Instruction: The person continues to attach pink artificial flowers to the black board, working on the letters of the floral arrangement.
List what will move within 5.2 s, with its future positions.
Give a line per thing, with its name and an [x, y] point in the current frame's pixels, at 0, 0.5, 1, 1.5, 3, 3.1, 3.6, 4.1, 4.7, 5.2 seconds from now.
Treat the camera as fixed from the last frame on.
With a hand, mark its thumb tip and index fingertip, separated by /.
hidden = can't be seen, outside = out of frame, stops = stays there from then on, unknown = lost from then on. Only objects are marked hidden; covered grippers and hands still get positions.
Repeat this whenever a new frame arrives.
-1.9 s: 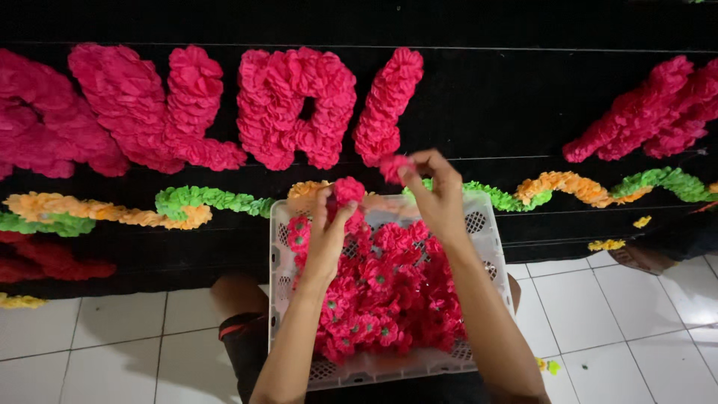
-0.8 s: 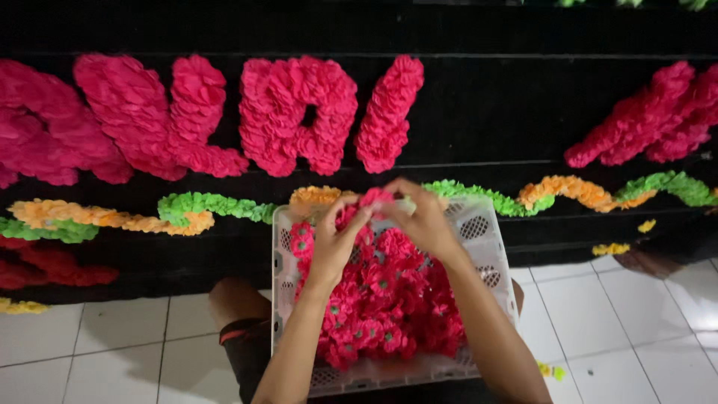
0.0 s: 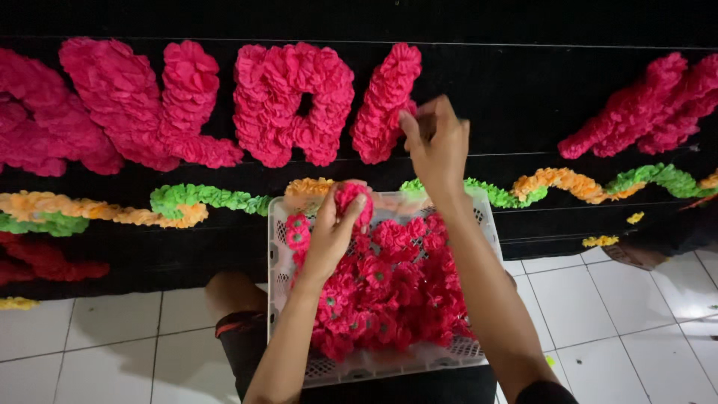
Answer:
bunch of pink flowers: [353, 201] [369, 205] [367, 182] [379, 173] [370, 176] [369, 180] hidden hidden hidden hidden
pink artificial flower: hidden [404, 182] [404, 157] [414, 141] hidden hidden hidden hidden hidden hidden
pink artificial flower: hidden hidden hidden hidden hidden hidden [412, 131] [422, 88] [434, 88] [420, 85]
left hand: [366, 201]/[365, 185] [381, 210]/[367, 183] [365, 175]/[365, 166] [383, 173]/[379, 158] [368, 182]/[366, 167] [369, 182]/[367, 167] [401, 166]/[397, 122] [402, 140]/[404, 100] [408, 136]/[405, 91] [404, 146]/[405, 105]
right hand: [397, 123]/[409, 126] [409, 181]/[408, 176] [406, 155]/[411, 145] [410, 145]/[414, 134] [422, 102]/[423, 91] [419, 100]/[418, 89] [413, 139]/[421, 134] [429, 74]/[432, 77] [434, 91]/[442, 84] [417, 86]/[422, 78]

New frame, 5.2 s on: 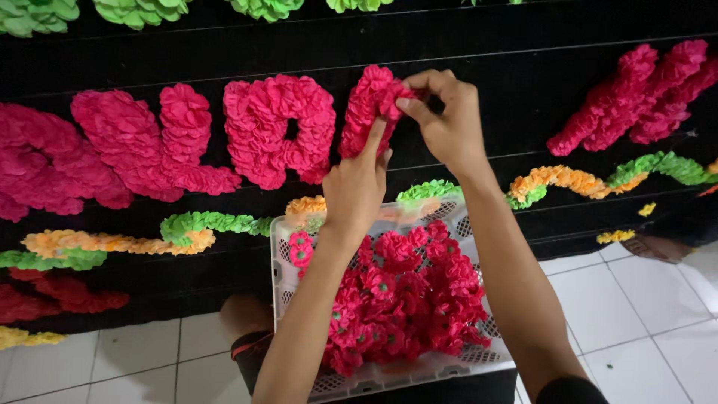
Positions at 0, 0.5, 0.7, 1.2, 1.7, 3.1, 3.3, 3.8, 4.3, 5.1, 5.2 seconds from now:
white plastic basket of flowers: [388, 299] [388, 299] [388, 299] [396, 312] [413, 309] [425, 295] stops
pink artificial flower: [398, 99] [400, 77] [403, 79] hidden hidden hidden hidden hidden hidden hidden hidden
bunch of pink flowers: hidden hidden hidden hidden hidden [416, 219] [404, 223] [559, 217] [596, 213] [392, 216] [391, 217]
left hand: [392, 158]/[388, 119] [388, 162]/[391, 112] [404, 211]/[412, 187] [372, 234]/[364, 215] [378, 231]/[379, 225] [433, 234]/[415, 201] [411, 231]/[403, 215] [578, 226]/[575, 191] [593, 226]/[593, 196] [396, 216]/[385, 203] [395, 214]/[385, 202]
right hand: [396, 100]/[399, 92] [412, 77]/[426, 92] [399, 89]/[410, 124] [413, 212]/[425, 211] [544, 170]/[535, 164] [422, 229]/[424, 223] [417, 228]/[424, 202] unknown

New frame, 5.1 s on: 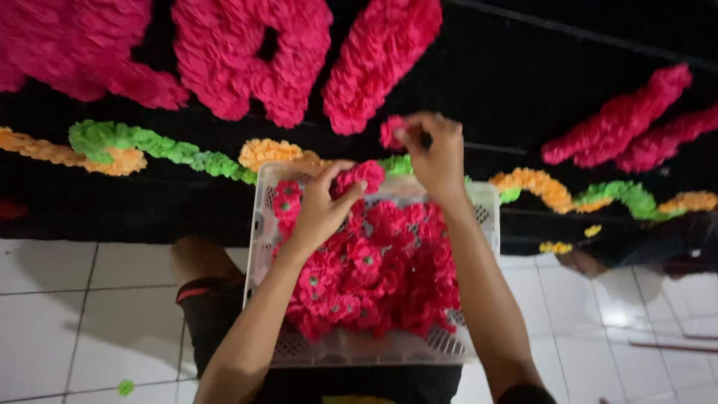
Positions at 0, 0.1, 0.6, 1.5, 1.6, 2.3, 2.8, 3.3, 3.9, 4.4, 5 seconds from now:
bunch of pink flowers: [359, 180] [358, 180] [365, 184] [374, 184] [375, 182] [393, 184] [385, 179] [390, 191] [377, 184] [385, 184] [393, 191]
pink artificial flower: hidden hidden hidden [435, 142] [432, 142] [436, 125] stops
pink artificial flower: hidden hidden hidden hidden hidden hidden [443, 150] [435, 120] [440, 116] hidden hidden
pink artificial flower: hidden hidden hidden hidden hidden hidden hidden hidden [403, 186] [440, 118] [451, 106]
left hand: [364, 180]/[355, 163] [363, 178]/[355, 162] [373, 186]/[360, 170] [379, 185]/[368, 165] [380, 184]/[370, 167] [399, 186]/[394, 172] [400, 182]/[391, 165] [397, 194]/[395, 180] [398, 182]/[383, 167] [403, 186]/[394, 173] [400, 197]/[398, 169]
right hand: [393, 134]/[400, 128] [393, 131]/[402, 126] [391, 117]/[403, 116] [432, 145]/[440, 139] [429, 144]/[440, 135] [429, 132]/[451, 133] [439, 155]/[449, 149] [427, 126]/[439, 118] [405, 187]/[405, 182] [447, 124]/[452, 119] [410, 186]/[413, 181]

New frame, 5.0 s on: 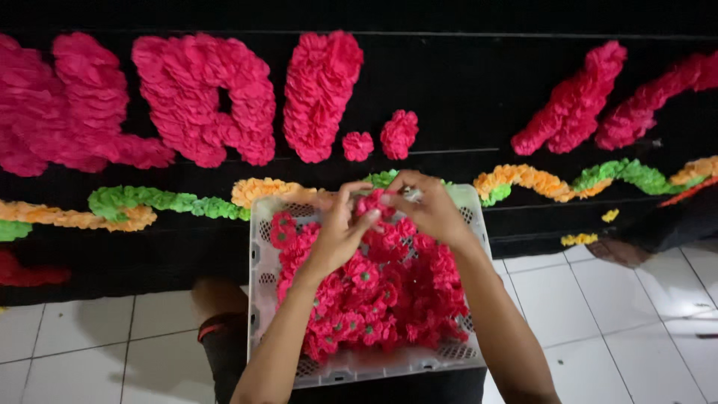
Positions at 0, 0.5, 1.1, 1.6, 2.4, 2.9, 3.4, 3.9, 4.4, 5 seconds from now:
bunch of pink flowers: [369, 208] [349, 199] hidden hidden hidden hidden hidden hidden hidden hidden
pink artificial flower: [384, 201] [405, 128] [406, 112] hidden hidden hidden hidden hidden hidden hidden
pink artificial flower: hidden hidden [403, 159] [417, 108] [417, 101] [417, 101] [417, 101] hidden hidden hidden
bunch of pink flowers: [604, 64] [604, 64] [604, 64] [604, 64] [595, 89] [363, 208] [347, 213] [371, 212] [383, 171] [375, 171]
pink artificial flower: hidden hidden hidden hidden hidden hidden [422, 153] [415, 97] [416, 85] hidden
pink artificial flower: hidden hidden hidden hidden hidden hidden hidden hidden [420, 152] [426, 92]
left hand: [376, 213]/[372, 186] [355, 199]/[357, 191] [391, 187]/[383, 162] [377, 288]/[373, 258] [417, 250]/[422, 240] [370, 210]/[359, 191] [357, 205]/[349, 189] [377, 208]/[375, 196] [415, 172]/[401, 163] [378, 166]/[362, 147]
right hand: [380, 201]/[383, 195] [409, 128]/[415, 121] [402, 164]/[411, 153] [413, 109]/[420, 105] [592, 108]/[596, 109] [385, 223]/[397, 184] [427, 155]/[433, 146] [417, 92]/[421, 94] [414, 162]/[425, 161] [422, 96]/[428, 90]

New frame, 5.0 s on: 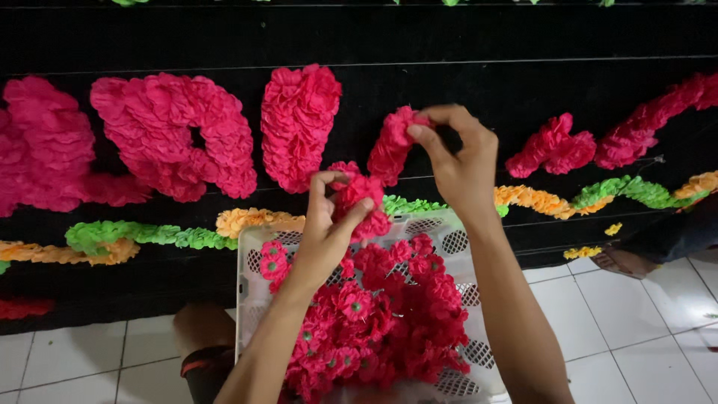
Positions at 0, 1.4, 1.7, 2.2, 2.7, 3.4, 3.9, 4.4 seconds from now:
bunch of pink flowers: [361, 204] [372, 204] [339, 183] [362, 216] [351, 198] [330, 193] [348, 208] [370, 222]
pink artificial flower: hidden [394, 192] [433, 152] [427, 145] [420, 103] [416, 94] hidden hidden
pink artificial flower: hidden hidden hidden hidden hidden [426, 137] [426, 96] [421, 79]
left hand: [364, 200]/[347, 179] [365, 188]/[376, 181] [336, 178]/[336, 164] [364, 216]/[366, 203] [356, 199]/[352, 190] [342, 186]/[341, 170] [347, 205]/[351, 195] [372, 224]/[371, 210]
right hand: [408, 126]/[413, 120] [386, 198]/[397, 195] [432, 156]/[437, 148] [423, 148]/[430, 145] [418, 101]/[423, 102] [424, 138]/[432, 128] [427, 88]/[433, 87] [426, 84]/[450, 88]

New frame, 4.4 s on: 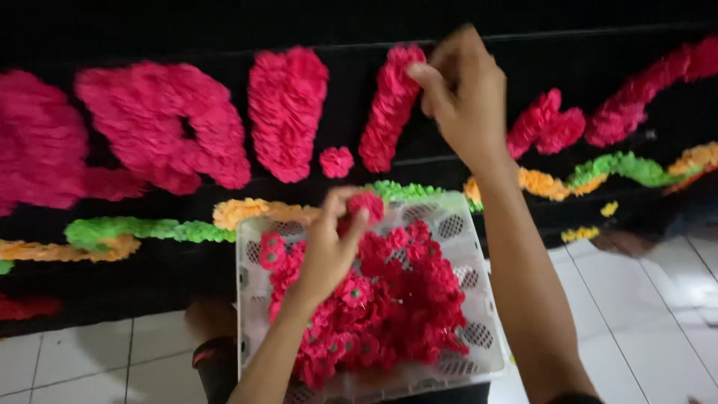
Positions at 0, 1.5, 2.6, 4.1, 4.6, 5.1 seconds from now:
bunch of pink flowers: [560, 128] [470, 241] [306, 248] [280, 227] [310, 233] [316, 246]
pink artificial flower: hidden hidden [340, 190] [333, 151] hidden hidden
pink artificial flower: hidden hidden hidden [349, 194] [343, 154] [340, 140]
left hand: [366, 211]/[365, 197] [453, 286]/[421, 226] [324, 245]/[312, 225] [295, 223]/[286, 199] [321, 233]/[311, 211] [326, 230]/[309, 199]
right hand: [410, 67]/[436, 70] [471, 239]/[458, 236] [351, 191]/[347, 185] [354, 196]/[357, 187] [346, 151]/[350, 148] [335, 217]/[337, 214]

